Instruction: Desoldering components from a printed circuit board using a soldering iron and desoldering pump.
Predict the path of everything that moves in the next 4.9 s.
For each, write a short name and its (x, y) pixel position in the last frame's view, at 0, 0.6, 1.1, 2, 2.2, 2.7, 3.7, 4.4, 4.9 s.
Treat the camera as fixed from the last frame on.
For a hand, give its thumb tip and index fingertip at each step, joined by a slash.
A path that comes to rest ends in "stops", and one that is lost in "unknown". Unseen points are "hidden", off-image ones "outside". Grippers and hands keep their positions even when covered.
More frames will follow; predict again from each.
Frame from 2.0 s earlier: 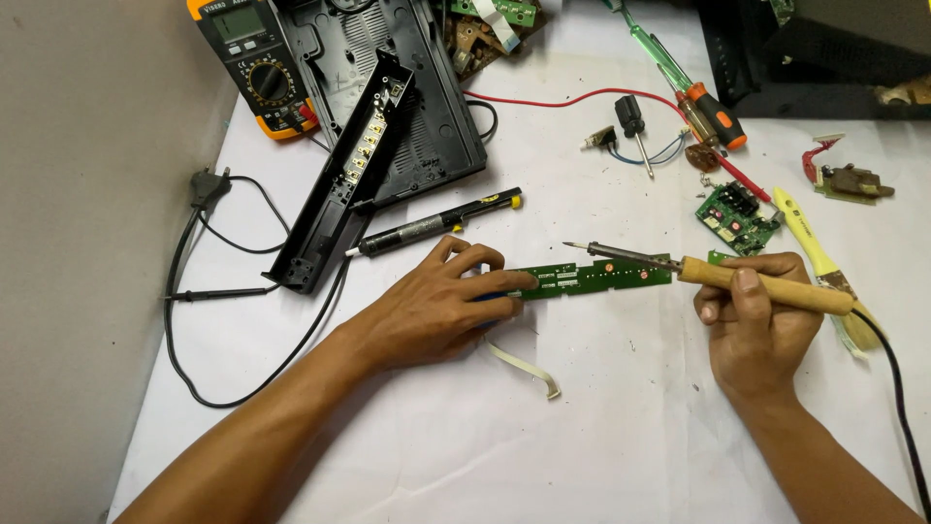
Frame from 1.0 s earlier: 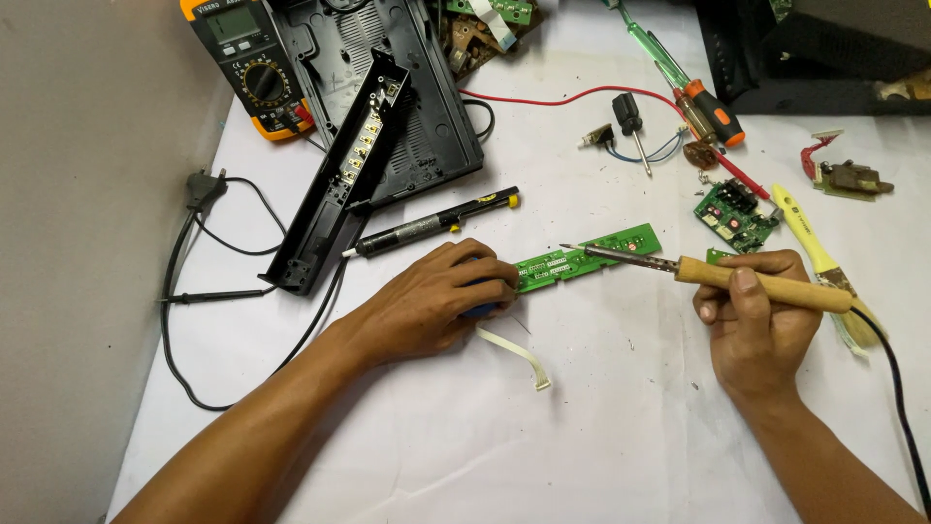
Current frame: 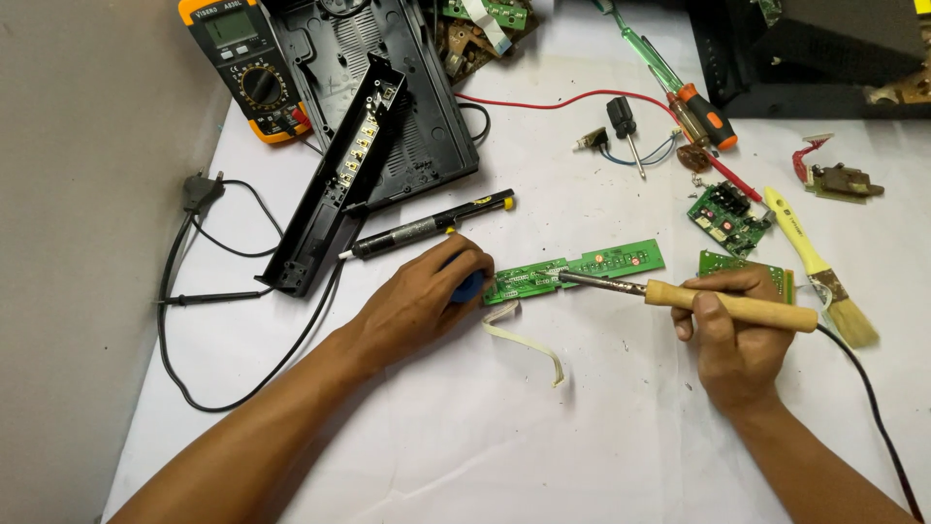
wooden-handled soldering iron: (675, 295) (660, 308) (656, 309) (652, 311) (653, 310) (654, 311) (653, 310) (659, 307) (651, 308)
right hand: (704, 291)/(701, 290) (677, 301)/(683, 306) (674, 303)/(682, 306) (670, 306)/(679, 309) (670, 305)/(678, 308) (670, 306)/(678, 308) (670, 308)/(678, 308) (678, 298)/(682, 302) (670, 305)/(674, 304)

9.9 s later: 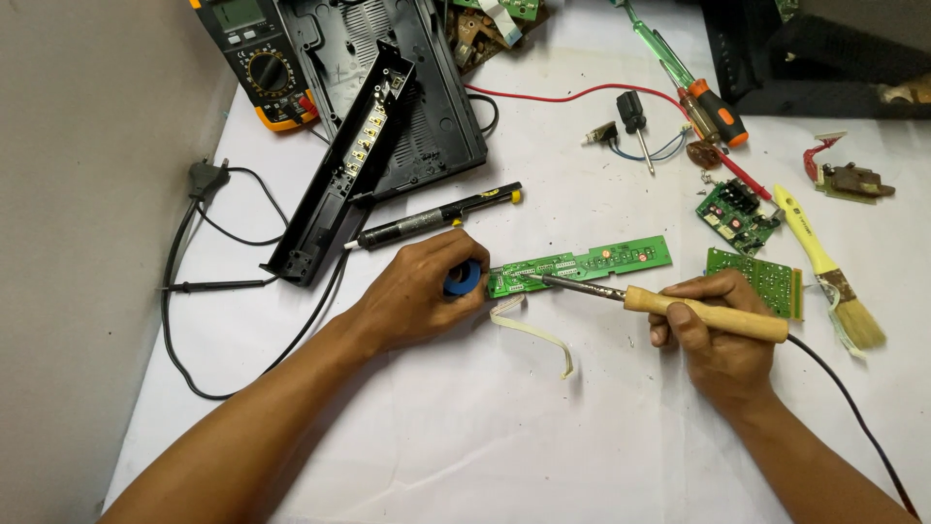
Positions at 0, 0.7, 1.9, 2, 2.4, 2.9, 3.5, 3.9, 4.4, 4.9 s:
wooden-handled soldering iron: (653, 303) (658, 300) (659, 284) (657, 285) (647, 294) stops
blue solder wire spool: (461, 278) (449, 258) (455, 262) (455, 263) (458, 265) stops
left hand: (490, 284)/(484, 274) (473, 260)/(467, 254) (479, 264)/(475, 255) (479, 264)/(475, 256) (485, 266)/(479, 258) stops
right hand: (672, 303)/(676, 298) (682, 300)/(682, 294) (682, 289)/(680, 276) (677, 290)/(677, 277) (662, 296)/(668, 289) stops

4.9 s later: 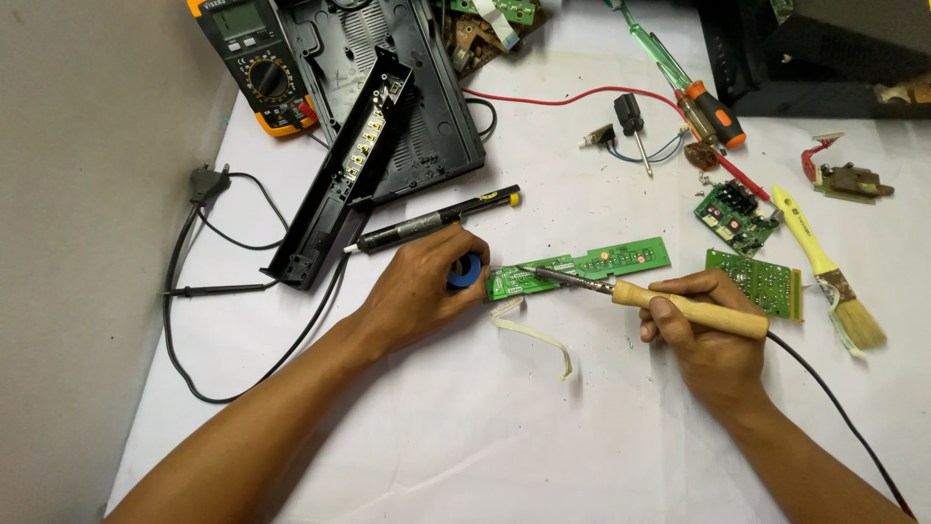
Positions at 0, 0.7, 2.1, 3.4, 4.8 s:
wooden-handled soldering iron: (642, 298) (648, 294) (634, 300) (663, 290) (663, 297)
blue solder wire spool: (463, 271) (457, 265) (460, 271) (457, 266) (489, 253)
left hand: (490, 273)/(484, 264) (481, 267)/(479, 262) (486, 273)/(481, 267) (485, 268)/(479, 262) (500, 265)/(509, 260)
right hand: (655, 299)/(661, 296) (667, 294)/(669, 290) (648, 301)/(654, 296) (686, 287)/(685, 286) (679, 295)/(687, 294)

